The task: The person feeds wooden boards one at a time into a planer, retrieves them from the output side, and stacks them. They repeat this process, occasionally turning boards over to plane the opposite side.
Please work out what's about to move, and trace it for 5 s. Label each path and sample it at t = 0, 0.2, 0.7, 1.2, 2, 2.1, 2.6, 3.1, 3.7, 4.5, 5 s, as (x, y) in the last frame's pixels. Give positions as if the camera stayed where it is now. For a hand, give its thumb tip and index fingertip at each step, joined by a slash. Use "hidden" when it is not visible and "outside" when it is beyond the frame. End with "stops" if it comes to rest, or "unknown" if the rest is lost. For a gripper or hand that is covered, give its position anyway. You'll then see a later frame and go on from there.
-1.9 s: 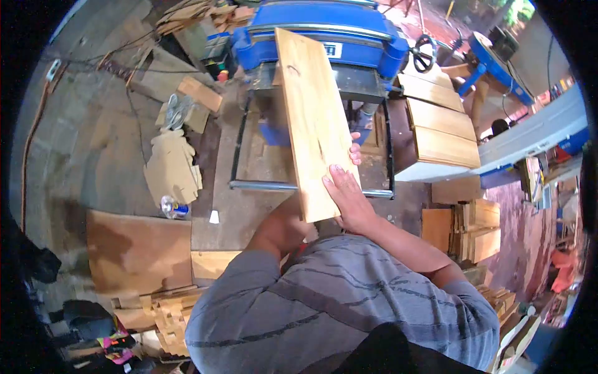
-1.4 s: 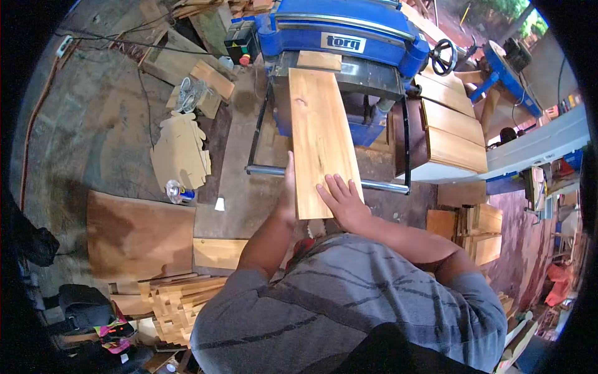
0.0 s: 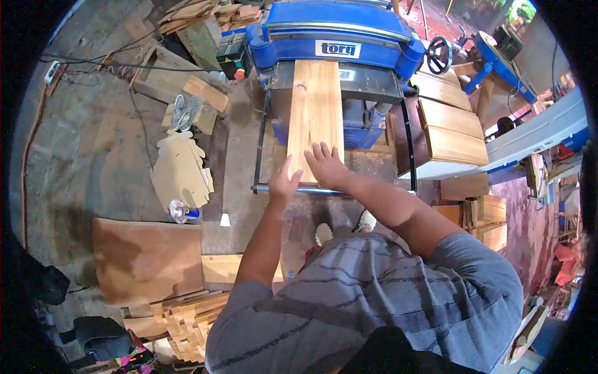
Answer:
light wooden board with a knot: (316, 118) (315, 114) (316, 107) (316, 100) (314, 81) stops
honey-colored wooden board: (450, 119) (450, 119) (450, 119) (450, 119) (450, 119) (450, 119) (450, 119) (450, 119) (453, 119) (473, 121) (348, 89)
left hand: (298, 170)/(289, 154) (301, 170)/(291, 155) (300, 171)/(289, 155) (299, 172)/(292, 159) (298, 172)/(296, 171) (298, 171)/(296, 170) (420, 134)/(419, 128) (422, 132)/(419, 129) (421, 133)/(417, 130) (431, 122)/(426, 123) (364, 106)/(378, 107)

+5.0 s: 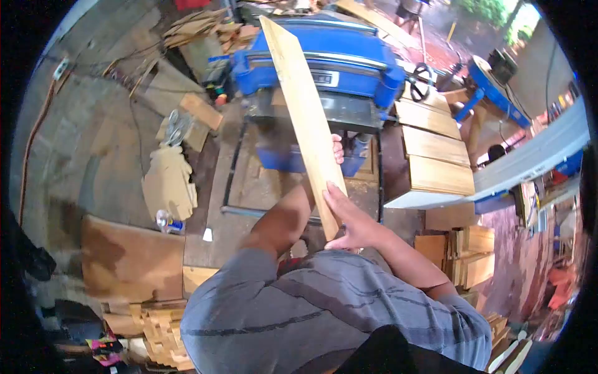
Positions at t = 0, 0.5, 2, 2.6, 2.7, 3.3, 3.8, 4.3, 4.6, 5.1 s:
honey-colored wooden board: (305, 122) (281, 170) (284, 139) (285, 131) (285, 131) (285, 124) (289, 106) stops
left hand: (323, 138)/(338, 138) (269, 174)/(290, 173) (258, 190)/(255, 178) (258, 199)/(258, 196) (258, 197)/(257, 195) (257, 198)/(256, 196) (312, 186)/(314, 184) (419, 152)/(412, 149) (413, 143)/(401, 144) (423, 130)/(420, 129)
right hand: (330, 238)/(328, 191) (295, 245)/(272, 216) (279, 185)/(272, 163) (281, 172)/(274, 150) (283, 171)/(275, 149) (295, 178)/(289, 152) (401, 195)/(408, 185) (426, 190)/(431, 182) (430, 217)/(434, 210) (433, 223)/(436, 220)

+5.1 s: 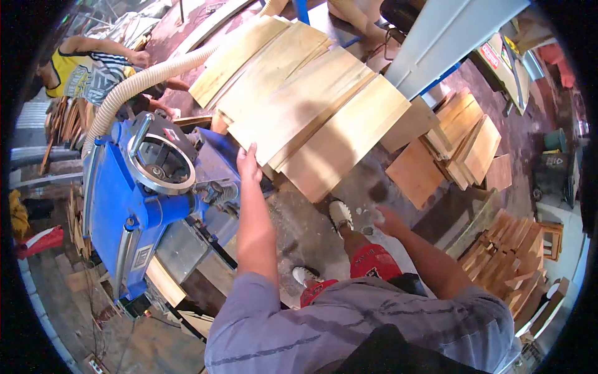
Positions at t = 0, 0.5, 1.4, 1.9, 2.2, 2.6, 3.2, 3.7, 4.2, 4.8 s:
pale streaked wooden board: (297, 105) (330, 195) (216, 335) (202, 338) (197, 334) (193, 330) (187, 322) (182, 320) (178, 309) (174, 298)
left hand: (255, 144)/(253, 141) (301, 266)/(312, 260) (262, 366)/(251, 362) (236, 358)/(229, 353) (232, 354)/(224, 349) (225, 350)/(218, 344) (217, 341)/(210, 334) (209, 338)/(201, 331) (208, 328)/(195, 321) (198, 320)/(185, 308)
right hand: (373, 222)/(377, 206) (357, 180)/(343, 176) (225, 341)/(223, 336) (229, 334)/(231, 326) (256, 312)/(248, 306) (264, 287)/(262, 278) (265, 291)/(263, 284) (264, 290)/(263, 282) (266, 288)/(264, 281) (264, 296)/(265, 291)

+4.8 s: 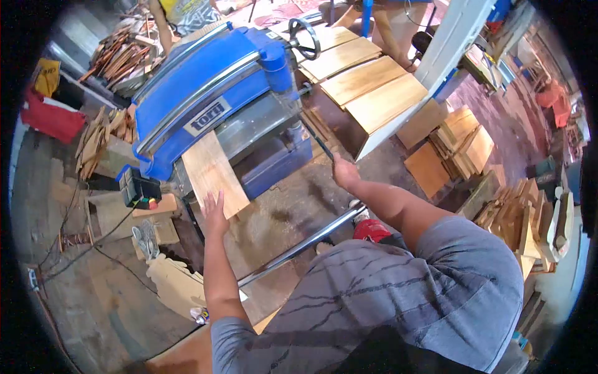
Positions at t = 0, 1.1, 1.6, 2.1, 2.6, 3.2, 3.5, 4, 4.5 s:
pale streaked wooden board: (214, 174) (203, 157) (203, 157) (203, 157) (203, 157) (203, 157) (203, 157) hidden hidden
pale yellow wooden board: (387, 102) (393, 93) (395, 96) (407, 88) (372, 102) (243, 251) (238, 243) (221, 225) (216, 218)
left hand: (224, 219)/(221, 191) (340, 134)/(336, 131) (340, 136)/(334, 135) (341, 135)/(337, 135) (345, 143)/(343, 139) (250, 230)/(266, 217) (246, 264)/(258, 253) (242, 256)/(232, 249) (234, 249)/(228, 242)
right hand: (336, 164)/(337, 162) (361, 129)/(381, 130) (371, 133)/(371, 135) (396, 119)/(390, 122) (390, 213)/(383, 195) (303, 283)/(272, 281) (294, 272)/(268, 270) (265, 256)/(244, 250) (258, 247)/(234, 242)

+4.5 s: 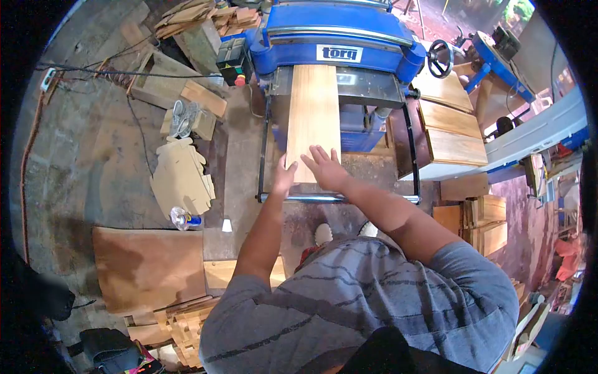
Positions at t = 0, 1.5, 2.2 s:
pale yellow wooden board: (314, 122) (312, 102) (330, 95)
left hand: (297, 163)/(290, 155) (315, 309)/(362, 286) (342, 202)/(341, 199)
right hand: (321, 174)/(305, 155) (320, 138)/(305, 122) (418, 191)/(432, 173)

